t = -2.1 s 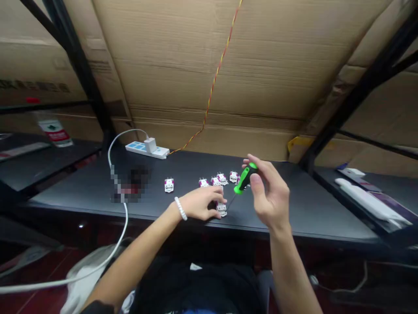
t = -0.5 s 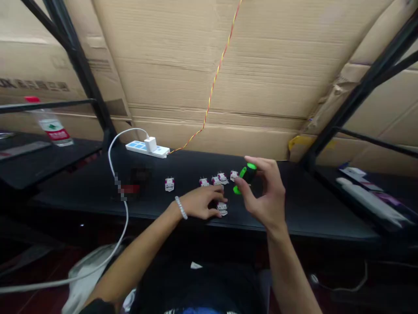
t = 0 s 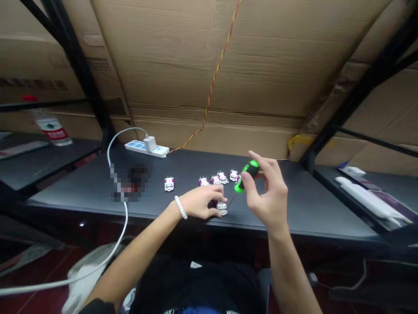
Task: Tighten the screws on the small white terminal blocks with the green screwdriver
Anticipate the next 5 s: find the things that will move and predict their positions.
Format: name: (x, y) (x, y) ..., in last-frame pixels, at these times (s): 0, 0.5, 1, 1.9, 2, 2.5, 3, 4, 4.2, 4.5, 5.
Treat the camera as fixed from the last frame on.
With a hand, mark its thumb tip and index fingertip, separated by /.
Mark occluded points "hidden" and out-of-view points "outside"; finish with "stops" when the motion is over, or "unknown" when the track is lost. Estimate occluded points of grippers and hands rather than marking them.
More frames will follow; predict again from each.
green and black screwdriver: (244, 179) (243, 178) (243, 179) (244, 181) (244, 180) (245, 179) (254, 177) (272, 175) (273, 174) (273, 174) (244, 180)
left hand: (222, 218)/(225, 206) (222, 218)/(225, 206) (222, 217)/(225, 206) (222, 218)/(225, 206) (222, 217)/(225, 206) (221, 217)/(225, 206) (220, 217)/(227, 203) (227, 205)/(224, 210) (229, 203)/(226, 207) (225, 202)/(229, 207) (219, 212)/(226, 209)
right hand: (244, 174)/(247, 154) (251, 175)/(252, 149) (246, 177)/(249, 151) (243, 177)/(248, 156) (250, 176)/(251, 151) (244, 176)/(249, 154) (251, 173)/(261, 152) (270, 169)/(283, 149) (270, 169)/(283, 149) (269, 168)/(284, 148) (241, 176)/(250, 158)

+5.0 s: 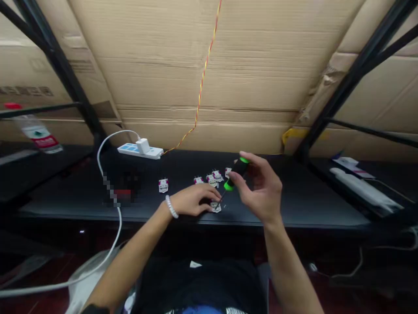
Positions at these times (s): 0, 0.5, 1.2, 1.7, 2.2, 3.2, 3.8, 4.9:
green and black screwdriver: (234, 177) (229, 178) (226, 181) (226, 180) (226, 183) (227, 184) (228, 179) (226, 178)
right hand: (231, 173)/(239, 155) (225, 177)/(230, 158) (227, 180)/(227, 161) (223, 179)/(225, 162) (226, 179)/(225, 164) (225, 180)/(228, 163) (235, 177)/(228, 157) (232, 178)/(228, 154)

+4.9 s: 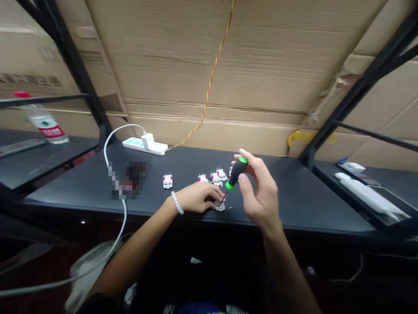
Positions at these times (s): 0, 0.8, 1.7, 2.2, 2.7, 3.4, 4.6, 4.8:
green and black screwdriver: (234, 176) (236, 177) (235, 179) (236, 177) (235, 178) (236, 178) (254, 172) (253, 171)
left hand: (216, 208)/(223, 209) (217, 208)/(222, 208) (217, 208)/(222, 209) (216, 208)/(223, 208) (217, 208)/(222, 208) (217, 209)/(222, 208) (218, 212)/(229, 206) (218, 214)/(233, 205)
right hand: (240, 177)/(238, 152) (241, 177)/(239, 150) (232, 178)/(237, 154) (237, 176)/(240, 149) (240, 179)/(240, 150) (229, 177)/(236, 155) (247, 165)/(261, 149) (246, 165)/(259, 149)

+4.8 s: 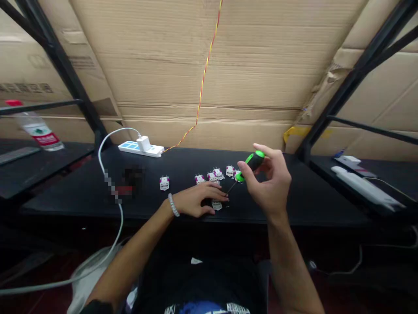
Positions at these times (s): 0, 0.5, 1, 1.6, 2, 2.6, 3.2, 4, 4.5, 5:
green and black screwdriver: (247, 169) (263, 166) (268, 165) (275, 164) (275, 164) (276, 165) (278, 165) (279, 166) (263, 168) (236, 174)
small white terminal block: (217, 205) (216, 205) hidden hidden hidden hidden (189, 183) stops
small white terminal block: (164, 183) (164, 183) (164, 183) (164, 183) (164, 183) (164, 183) (164, 183) (164, 184) (205, 204) (211, 203)
left hand: (216, 214)/(230, 204) (221, 214)/(233, 206) (219, 210)/(225, 211) (220, 208)/(228, 206) (200, 208)/(210, 203) (190, 190)/(195, 187) (192, 189)/(195, 176) (167, 188)/(170, 181) (206, 212)/(209, 197) (214, 211)/(217, 197)
right hand: (240, 164)/(252, 147) (256, 160)/(272, 143) (260, 159)/(277, 142) (268, 158)/(283, 140) (268, 158)/(284, 141) (268, 159)/(284, 141) (272, 159)/(287, 141) (272, 159)/(288, 141) (259, 165)/(273, 141) (233, 171)/(239, 152)

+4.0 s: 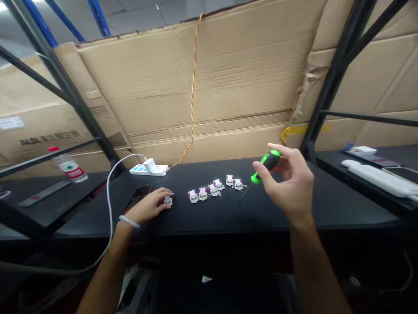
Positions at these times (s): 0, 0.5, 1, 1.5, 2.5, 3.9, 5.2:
green and black screwdriver: (263, 171) (247, 175) (225, 183) (221, 187) stops
small white terminal block: (168, 201) (204, 216) (210, 214) stops
left hand: (172, 204)/(174, 196) (207, 224)/(210, 208) (216, 223)/(218, 208) stops
right hand: (255, 165)/(266, 147) (243, 173)/(250, 149) (222, 181)/(224, 163) (218, 184)/(221, 166) (216, 183)/(222, 167) (218, 183)/(217, 167) (223, 180)/(218, 164)

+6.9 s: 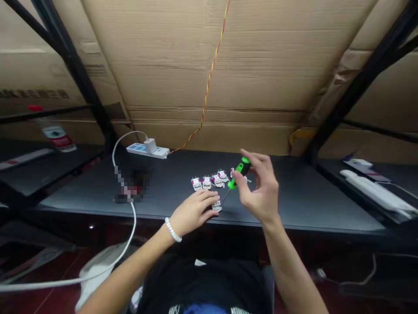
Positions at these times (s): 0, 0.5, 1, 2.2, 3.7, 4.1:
right hand: (235, 174)/(239, 152) (239, 173)/(241, 152) (244, 173)/(244, 148) (232, 175)/(238, 154) (243, 177)/(241, 150) (243, 176)/(243, 147)

